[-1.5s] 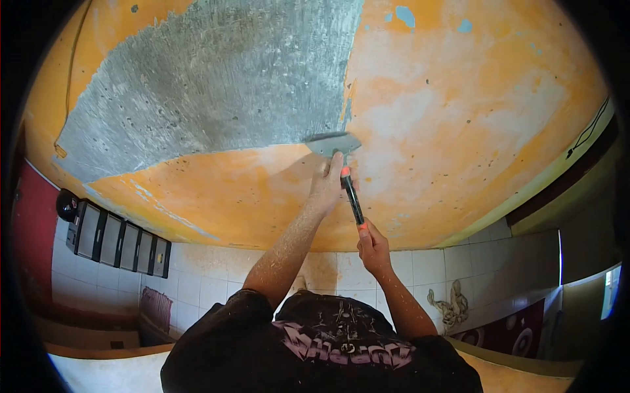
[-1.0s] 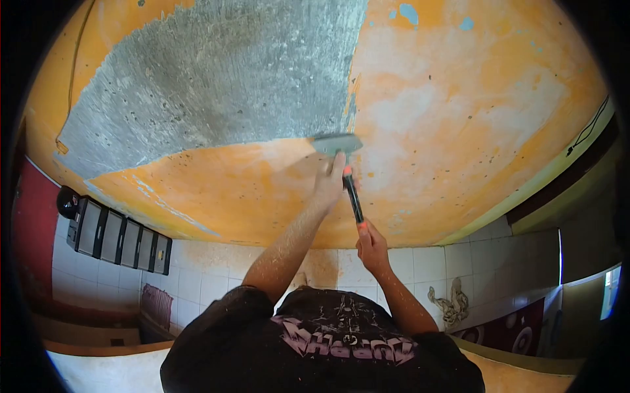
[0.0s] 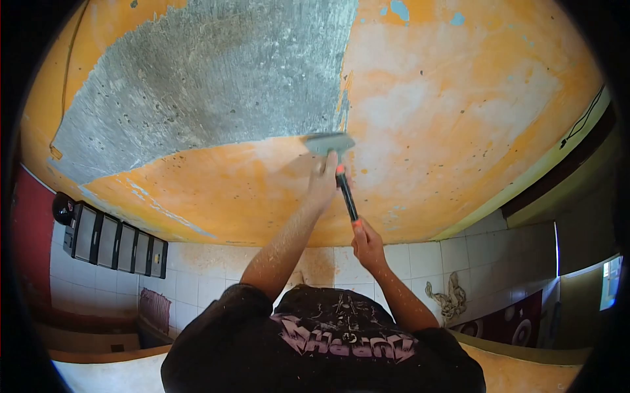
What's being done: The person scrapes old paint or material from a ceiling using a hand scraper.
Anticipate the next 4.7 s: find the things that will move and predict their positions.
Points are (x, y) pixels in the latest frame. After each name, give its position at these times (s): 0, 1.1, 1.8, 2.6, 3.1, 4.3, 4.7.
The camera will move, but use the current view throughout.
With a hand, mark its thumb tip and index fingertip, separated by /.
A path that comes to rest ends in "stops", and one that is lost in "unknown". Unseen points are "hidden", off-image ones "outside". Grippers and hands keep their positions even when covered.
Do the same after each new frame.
hand scraper with black and orange handle: (344, 182) (345, 165) (343, 174) (341, 182) (338, 170) (333, 170) (333, 161)
left hand: (332, 149)/(341, 166) (331, 138)/(341, 158) (332, 143)/(341, 157) (324, 152)/(339, 168) (321, 140)/(333, 152) (322, 130)/(338, 151) (323, 123)/(332, 142)
right hand: (356, 226)/(350, 220) (359, 214)/(354, 207) (358, 221)/(354, 211) (358, 223)/(357, 213) (355, 217)/(349, 210) (343, 222)/(334, 222) (342, 214)/(331, 210)

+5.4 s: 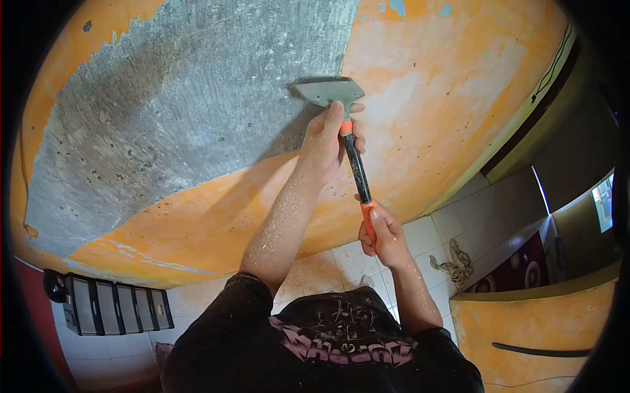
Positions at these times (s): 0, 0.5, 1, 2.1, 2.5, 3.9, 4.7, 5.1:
hand scraper with black and orange handle: (351, 150) (349, 165) (349, 177) (357, 141) (343, 190) (354, 148) (363, 130) (364, 131)
left hand: (335, 100)/(348, 125) (328, 129)/(350, 144) (328, 140)/(353, 152) (328, 94)/(350, 116) (323, 161)/(345, 159) (324, 106)/(355, 103) (333, 81)/(365, 84) (339, 78)/(363, 99)
right hand: (374, 207)/(356, 199) (371, 218)/(356, 217) (369, 222)/(355, 224) (379, 192)/(364, 196) (362, 239)/(368, 220) (378, 210)/(377, 190) (383, 203)/(380, 180) (381, 202)/(380, 178)

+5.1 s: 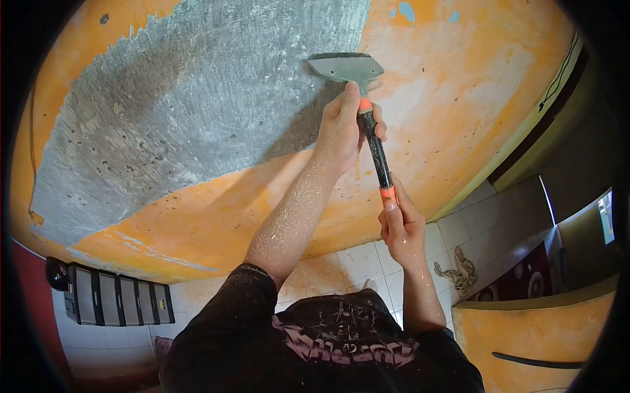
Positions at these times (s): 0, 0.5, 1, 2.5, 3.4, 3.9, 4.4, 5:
hand scraper with black and orange handle: (372, 133) (368, 150) (365, 159) (388, 98) (392, 87) (408, 50) (414, 32) (416, 20)
left hand: (349, 81)/(372, 102) (349, 106)/(374, 116) (346, 114)/(372, 120) (361, 43)/(389, 60) (368, 30)/(394, 44) outside/(406, 16) outside outside
right hand: (387, 204)/(387, 180) (384, 216)/(383, 193) (384, 221)/(383, 198) (411, 174)/(405, 148) (414, 166)/(405, 141) (433, 134)/(421, 111) (445, 117)/(431, 96) (454, 106)/(434, 88)

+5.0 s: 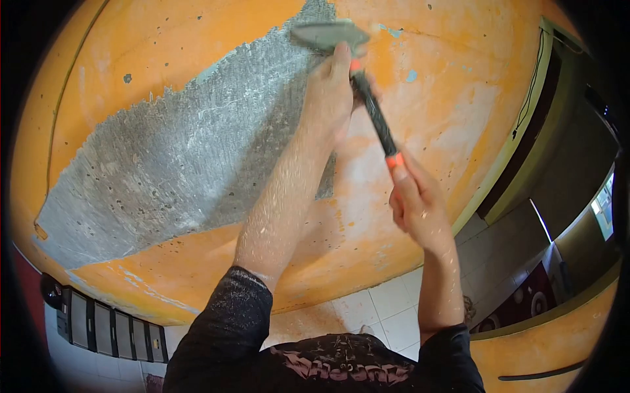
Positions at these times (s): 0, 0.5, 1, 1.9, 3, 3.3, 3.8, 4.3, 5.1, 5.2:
hand scraper with black and orange handle: (367, 96) (367, 105) (363, 114) (361, 104) (352, 141) (344, 184) (370, 175) (378, 163) (377, 151) (375, 163)
left hand: (341, 46)/(361, 66) (340, 54)/(359, 71) (338, 61)/(356, 73) (334, 40)/(353, 55) (329, 96)/(347, 103) (325, 144)/(342, 147) (357, 117)/(374, 124) (365, 105)/(374, 113) (364, 85)/(371, 96) (367, 104)/(371, 115)
right hand: (398, 165)/(387, 149) (400, 171)/(385, 158) (395, 181)/(381, 168) (393, 167)/(379, 152) (376, 204)/(366, 187) (361, 243)/(364, 221) (393, 230)/(370, 216) (404, 214)/(378, 200) (402, 200)/(373, 186) (400, 214)/(372, 201)

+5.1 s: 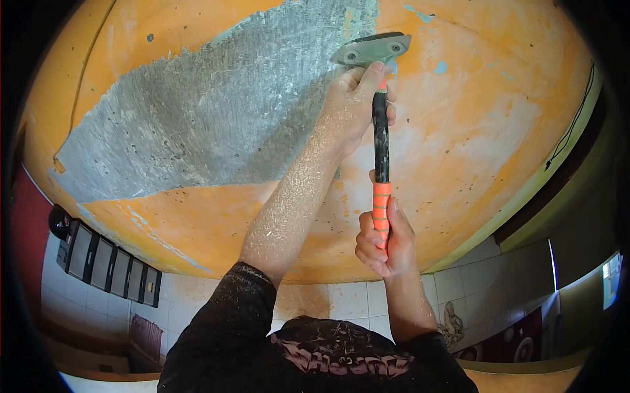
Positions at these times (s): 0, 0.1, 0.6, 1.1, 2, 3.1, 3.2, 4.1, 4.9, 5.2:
hand scraper with black and orange handle: (381, 138) (378, 151) (375, 146) (380, 121) (380, 125) (388, 134) (397, 106) (399, 99) (359, 192) (348, 183)
left hand: (377, 64)/(388, 79) (379, 86)/(386, 100) (376, 77)/(386, 89) (376, 47)/(388, 63) (378, 52)/(386, 67) (387, 65)/(393, 78) (396, 32)/(404, 49) (393, 21)/(404, 38) (352, 156)/(366, 161) (323, 146)/(352, 149)
right hand: (399, 198)/(372, 176) (393, 213)/(369, 191) (390, 209)/(365, 190) (399, 187)/(371, 169) (397, 192)/(369, 176) (403, 198)/(377, 178) (415, 171)/(386, 150) (418, 166)/(390, 148) (373, 247)/(357, 237) (359, 245)/(369, 222)

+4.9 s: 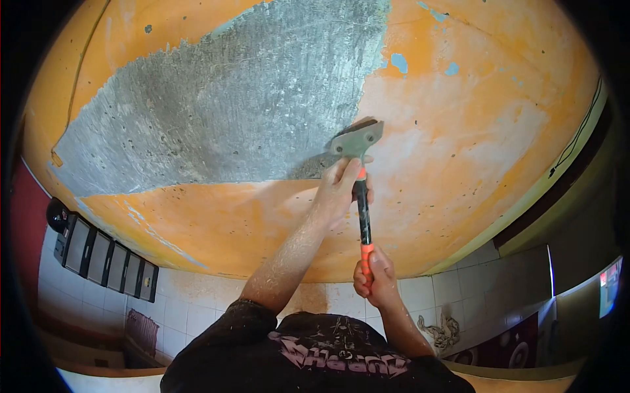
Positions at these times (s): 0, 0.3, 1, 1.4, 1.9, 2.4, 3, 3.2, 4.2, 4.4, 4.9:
hand scraper with black and orange handle: (362, 195) (351, 185) (340, 208) (339, 212) (342, 205) (346, 194) (343, 209) (346, 198) (349, 193) (362, 163) (358, 169)
left hand: (357, 158)/(371, 163) (327, 146)/(357, 150) (317, 169)/(347, 173) (318, 171)/(347, 186) (321, 159)/(351, 170) (321, 142)/(346, 169) (324, 165)/(345, 188) (322, 149)/(346, 173) (327, 141)/(352, 163) (335, 101)/(371, 115) (329, 113)/(355, 137)
right hand: (374, 253)/(359, 241) (360, 250)/(371, 226) (346, 261)/(357, 237) (345, 268)/(353, 241) (346, 259)/(350, 232) (350, 249)/(354, 222) (348, 257)/(350, 230) (351, 252)/(354, 224) (355, 250)/(356, 221) (366, 224)/(367, 194) (365, 233)/(364, 204)

